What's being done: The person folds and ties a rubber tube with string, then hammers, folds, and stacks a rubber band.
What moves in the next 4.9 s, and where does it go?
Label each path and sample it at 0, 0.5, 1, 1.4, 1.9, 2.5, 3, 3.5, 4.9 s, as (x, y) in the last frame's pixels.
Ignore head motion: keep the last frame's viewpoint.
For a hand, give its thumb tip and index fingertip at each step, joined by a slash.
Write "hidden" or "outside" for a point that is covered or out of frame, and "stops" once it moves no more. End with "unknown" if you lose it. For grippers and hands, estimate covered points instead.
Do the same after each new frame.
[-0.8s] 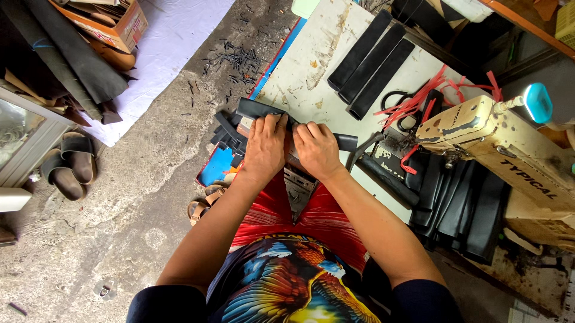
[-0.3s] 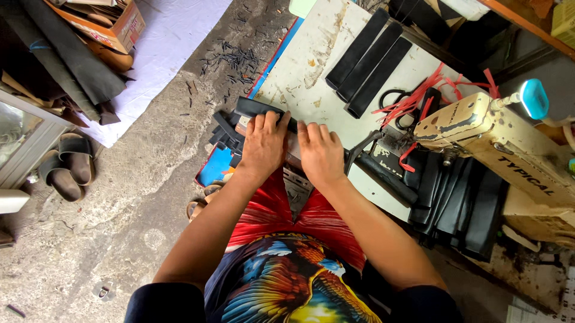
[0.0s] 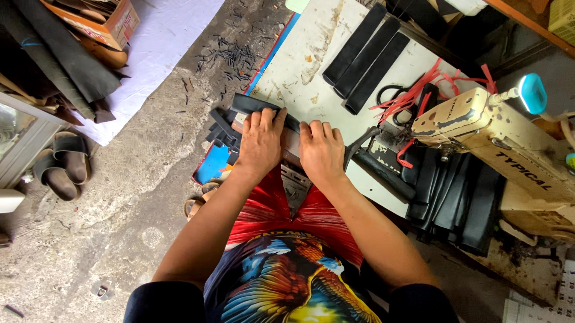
left hand: (278, 135)/(284, 114) (276, 134)/(283, 114) (281, 133)/(289, 118) (274, 135)/(289, 118) (280, 136)/(286, 111) (281, 130)/(282, 108) (285, 127)/(281, 116) (283, 129)/(281, 116) (300, 137)/(283, 114)
right hand: (306, 132)/(302, 126) (299, 133)/(293, 128) (293, 143)/(293, 136) (279, 158)/(290, 140) (281, 191)/(300, 148) (287, 167)/(307, 132) (305, 135)/(301, 126) (305, 126)/(297, 122) (298, 170)/(298, 152)

